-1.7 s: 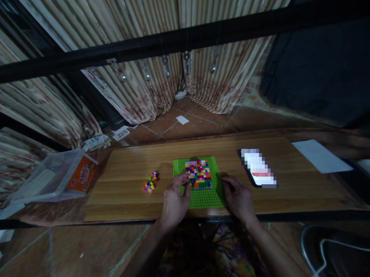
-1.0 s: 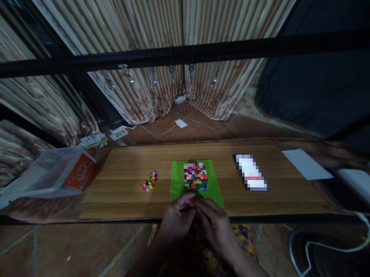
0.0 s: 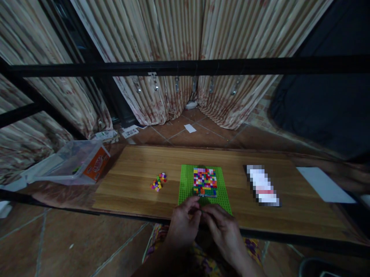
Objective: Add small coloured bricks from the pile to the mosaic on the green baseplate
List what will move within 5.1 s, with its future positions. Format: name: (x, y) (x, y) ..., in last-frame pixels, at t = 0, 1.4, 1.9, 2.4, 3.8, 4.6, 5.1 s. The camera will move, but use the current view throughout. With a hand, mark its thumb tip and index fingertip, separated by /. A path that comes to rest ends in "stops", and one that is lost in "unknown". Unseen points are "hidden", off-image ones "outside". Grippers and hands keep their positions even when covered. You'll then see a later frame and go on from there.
left hand: (198, 212)/(202, 199) (188, 196)/(191, 187) (188, 195)/(191, 187) (188, 195)/(191, 188) (189, 195)/(192, 189) (158, 191)/(157, 191) (163, 193)/(163, 191)
right hand: (206, 215)/(199, 214) (203, 183)/(201, 182) (208, 183)/(214, 172) (205, 183)/(215, 171) (203, 182)/(216, 171) (214, 187)/(224, 179) (202, 200)/(202, 191)

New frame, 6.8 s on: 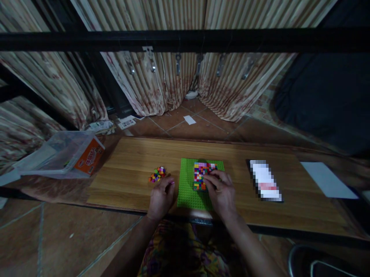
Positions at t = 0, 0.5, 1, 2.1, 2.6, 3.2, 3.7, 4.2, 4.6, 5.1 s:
left hand: (172, 184)/(175, 181) (173, 184)/(175, 181) (174, 184)/(177, 184) (174, 185)/(177, 184) (174, 185)/(177, 184) (167, 184)/(174, 180) (164, 182)/(167, 175) (205, 193)/(206, 179) (204, 191)/(205, 179) (202, 190)/(205, 178)
right hand: (206, 180)/(202, 177) (210, 179)/(222, 168) (208, 178)/(217, 167) (206, 178)/(214, 169) (206, 178)/(215, 168) (206, 178)/(216, 168) (210, 177)/(216, 169) (225, 179)/(223, 173) stops

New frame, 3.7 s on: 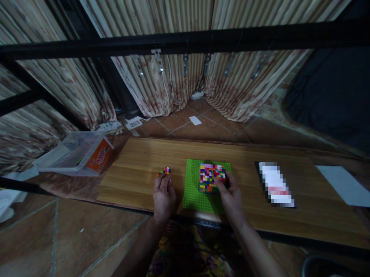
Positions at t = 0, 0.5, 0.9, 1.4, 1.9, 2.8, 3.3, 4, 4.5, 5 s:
small pink brick: hidden (170, 180) (170, 180) (170, 180) (170, 180) hidden hidden (208, 211) (209, 214) (212, 195)
left hand: (170, 182)/(173, 175) (211, 194)/(213, 181) (210, 192)/(212, 180) (208, 192)/(211, 180) (210, 195)/(211, 180) (170, 182)/(172, 182) (194, 197)/(200, 196) (210, 211)/(206, 199) (212, 211)/(207, 203) (199, 196)/(197, 192)
right hand: (216, 178)/(223, 170) (232, 181)/(230, 175) (232, 181)/(228, 175) (232, 181)/(228, 175) (231, 182)/(227, 177) (230, 182)/(226, 177) (233, 183)/(229, 178) (212, 215)/(205, 205) (210, 221)/(206, 212) (224, 201)/(219, 198)

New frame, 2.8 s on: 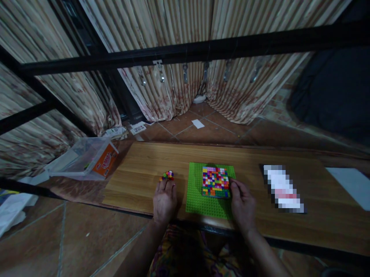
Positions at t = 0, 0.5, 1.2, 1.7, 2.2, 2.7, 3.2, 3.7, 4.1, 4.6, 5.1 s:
small pink brick: hidden hidden (211, 215) (212, 218) (215, 199) (217, 183) (217, 184) hidden hidden hidden hidden
left hand: (173, 186)/(175, 185) (197, 201)/(203, 200) (214, 215)/(209, 203) (215, 215)/(210, 207) (202, 200)/(200, 196) (192, 196)/(195, 193) stops
right hand: (234, 185)/(230, 181) (237, 187)/(233, 182) (216, 219)/(208, 209) (213, 225)/(209, 216) (227, 205)/(223, 202) (218, 185)/(216, 185) (218, 185)/(217, 186) (225, 184)/(223, 179) (220, 183)/(226, 172) stops

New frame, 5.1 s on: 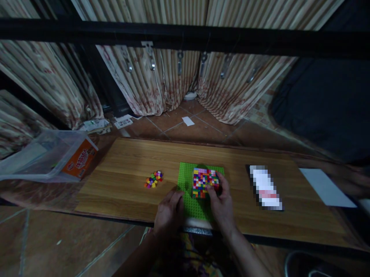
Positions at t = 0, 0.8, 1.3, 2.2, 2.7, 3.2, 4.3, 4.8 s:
small yellow brick: hidden hidden hidden (198, 208) (215, 186) (209, 180) (210, 179) hidden
left hand: (181, 198)/(185, 195) (152, 192)/(153, 186) (153, 186)/(156, 182) (200, 205)/(197, 213) (199, 192)/(198, 191) (194, 183)/(191, 173) (204, 180)/(193, 166) unknown
right hand: (211, 184)/(218, 173) (207, 195)/(219, 180) (207, 194)/(218, 180) (202, 215)/(197, 210) (218, 190)/(214, 186) (211, 181)/(210, 180) (212, 180)/(215, 171) (212, 180)/(216, 171)

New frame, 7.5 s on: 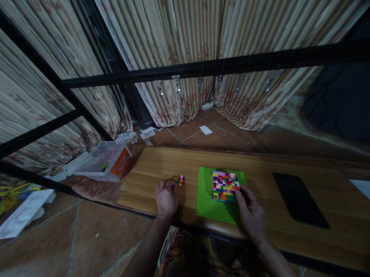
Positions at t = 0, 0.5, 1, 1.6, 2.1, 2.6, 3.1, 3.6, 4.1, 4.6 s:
small purple brick: (173, 187) (202, 188) (239, 189) (239, 187) (236, 187) (237, 186) (239, 186) hidden hidden hidden
left hand: (174, 186)/(177, 185) (213, 193)/(217, 192) (238, 191)/(241, 189) (236, 189)/(238, 190) (232, 191)/(238, 188) (230, 193)/(239, 190) (230, 192)/(240, 189) (208, 198)/(212, 191) (171, 193)/(172, 188) (174, 189)/(176, 187)
right hand: (238, 194)/(238, 187) (244, 192)/(239, 186) (247, 192)/(241, 186) (241, 190)/(238, 185) (241, 189)/(238, 184) (240, 189)/(238, 185) (241, 189)/(238, 184) (241, 192)/(238, 188) stops

